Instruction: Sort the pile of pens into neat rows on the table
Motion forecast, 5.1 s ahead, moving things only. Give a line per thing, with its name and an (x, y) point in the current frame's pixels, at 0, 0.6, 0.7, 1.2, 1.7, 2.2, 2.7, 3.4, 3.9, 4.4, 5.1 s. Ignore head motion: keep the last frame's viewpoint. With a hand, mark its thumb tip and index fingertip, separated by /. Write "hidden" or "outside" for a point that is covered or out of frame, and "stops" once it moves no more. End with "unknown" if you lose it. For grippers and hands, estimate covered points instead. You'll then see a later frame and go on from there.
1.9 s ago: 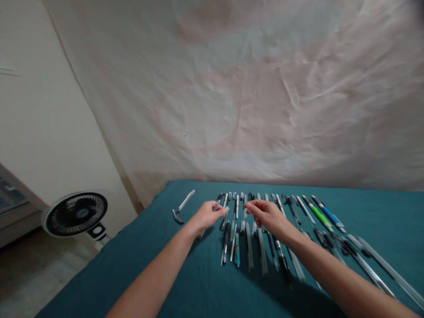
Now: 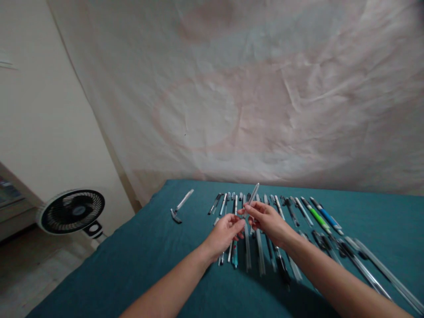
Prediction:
left hand: (243, 220)/(243, 224) (238, 216)/(245, 226) (238, 216)/(247, 224) (236, 215)/(243, 226) (235, 215)/(243, 229) (235, 215)/(243, 229) (236, 216)/(243, 227) (238, 218)/(241, 226) (239, 219)/(240, 227) (241, 223)/(242, 229) (212, 225)/(213, 231)

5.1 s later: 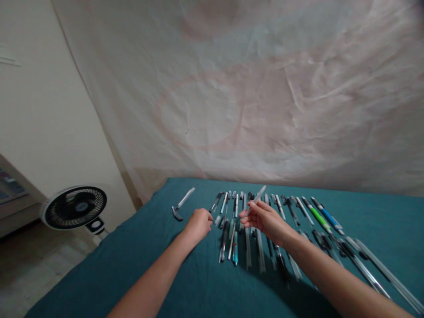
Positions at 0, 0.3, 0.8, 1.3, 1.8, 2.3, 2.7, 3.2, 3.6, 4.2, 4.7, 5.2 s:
translucent gel pen: (256, 200) (254, 200) (254, 200) (254, 200) (248, 203) (264, 192) (237, 216) (229, 224) (212, 223) (208, 235) stops
clear pen cap: (217, 221) (217, 221) (218, 220) (219, 219) (238, 225) (253, 203) (240, 204) (226, 204) (216, 205) (216, 221) stops
left hand: (213, 223)/(214, 228) (214, 225)/(214, 225) (215, 227)/(215, 225) (223, 221)/(223, 222) (240, 223)/(239, 222) (228, 241)/(230, 243) (234, 240)/(234, 246) (235, 218)/(238, 226) (219, 214)/(219, 221) (216, 227)/(213, 227) (207, 216)/(207, 218) (191, 197)/(189, 196)
right hand: (250, 203)/(249, 208) (249, 204)/(249, 208) (249, 204)/(248, 208) (248, 205)/(248, 209) (245, 208)/(242, 212) (257, 196)/(255, 201) (235, 223)/(236, 231) (226, 235)/(232, 240) (229, 230)/(229, 235) stops

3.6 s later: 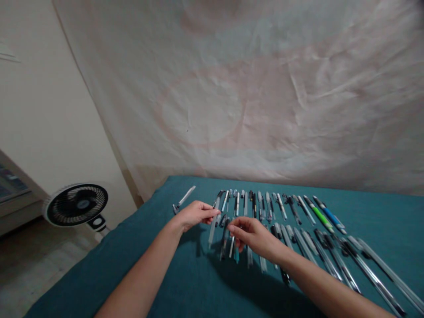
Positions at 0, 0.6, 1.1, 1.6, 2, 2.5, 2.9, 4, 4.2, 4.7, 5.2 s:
translucent gel pen: (214, 222) (209, 233) (205, 232) stops
translucent gel pen: (186, 196) (186, 196) (186, 196) (188, 192) (194, 195) (244, 218) (235, 236) (225, 232) (225, 232) (217, 231) (202, 212)
clear pen cap: (217, 203) (217, 219) stops
left hand: (220, 212)/(220, 219) (217, 225)/(214, 225) (208, 214)/(208, 216) (192, 195)/(190, 194) (197, 194)/(196, 195) (249, 220)/(249, 220) (244, 212)/(247, 222) (242, 215)/(247, 226) (242, 214)/(249, 226) (243, 214)/(243, 217) (210, 215)/(210, 212)
right hand: (231, 229)/(230, 234) (231, 228)/(231, 235) (231, 228)/(231, 235) (232, 226)/(232, 234) (233, 223)/(233, 230) (254, 197)/(249, 201) (245, 208)/(239, 211) (244, 211)/(242, 218) (245, 209)/(243, 218) (243, 211)/(237, 216) (241, 213)/(236, 213)

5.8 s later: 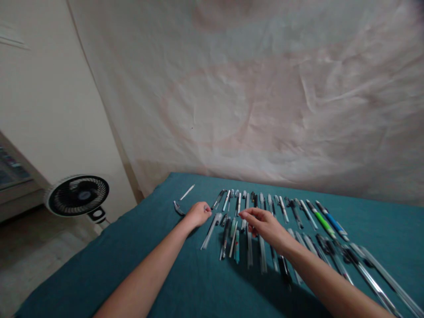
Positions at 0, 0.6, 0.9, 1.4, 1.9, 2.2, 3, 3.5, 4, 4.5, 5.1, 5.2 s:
translucent gel pen: (208, 213) (212, 216) (215, 218) (236, 217) (257, 200) stops
left hand: (211, 214)/(211, 213) (215, 209)/(210, 213) (222, 197)/(231, 204) (233, 201)/(240, 201) (243, 214)/(244, 217) (239, 213)/(241, 221) (236, 209)/(242, 220) (238, 210)/(242, 221) (239, 210)/(243, 219) (239, 211)/(242, 219) (238, 210)/(243, 221) (237, 210)/(242, 223)
right hand: (243, 213)/(239, 217) (244, 214)/(240, 221) (239, 218)/(238, 225) (237, 223)/(235, 228) (253, 204)/(249, 206) (252, 206)/(248, 206) stops

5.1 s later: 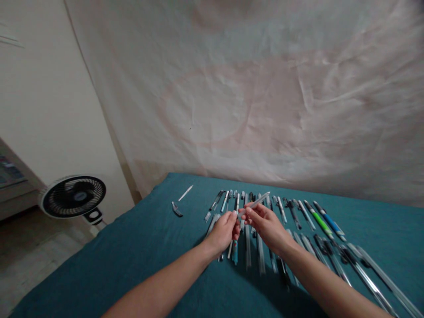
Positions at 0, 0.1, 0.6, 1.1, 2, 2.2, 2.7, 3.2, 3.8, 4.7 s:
translucent gel pen: (254, 203) (254, 203) (254, 204) (257, 201) (289, 198) (300, 198) (279, 201) (274, 203) (273, 203) (243, 216)
clear pen cap: (208, 216) (208, 216) (208, 216) (208, 216) (208, 216) (208, 216) (208, 216) (208, 216) (207, 216) (232, 220)
left hand: (237, 211)/(242, 222) (235, 211)/(241, 224) (237, 212)/(242, 222) (239, 214)/(242, 221) (234, 213)/(232, 217) (230, 210)/(228, 214) (225, 207)/(226, 210) (202, 224)/(204, 219) (204, 222)/(205, 223) (234, 216)/(233, 220)
right hand: (249, 209)/(246, 207) (249, 209)/(246, 208) (249, 209)/(245, 208) (252, 206)/(249, 205) (275, 196)/(278, 195) (282, 194)/(285, 192) (260, 200)/(255, 201) (258, 202)/(253, 205) (256, 203)/(252, 206) (237, 222)/(233, 223)

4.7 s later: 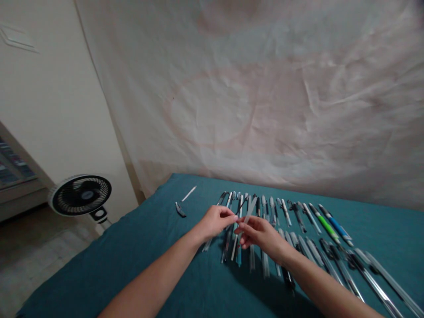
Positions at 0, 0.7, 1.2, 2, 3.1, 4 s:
translucent gel pen: (247, 217) (245, 219) (241, 221) (198, 228) hidden (212, 238)
clear pen cap: (237, 221) hidden hidden (207, 215) hidden (225, 223)
left hand: (238, 217)/(237, 221) (244, 223)/(243, 222) (245, 219)/(247, 223) (204, 225)/(202, 226) (239, 223)/(237, 226) outside
right hand: (242, 224)/(237, 225) (240, 228)/(235, 234) (235, 233)/(235, 244) (235, 234)/(232, 235) (236, 272)/(227, 270) outside

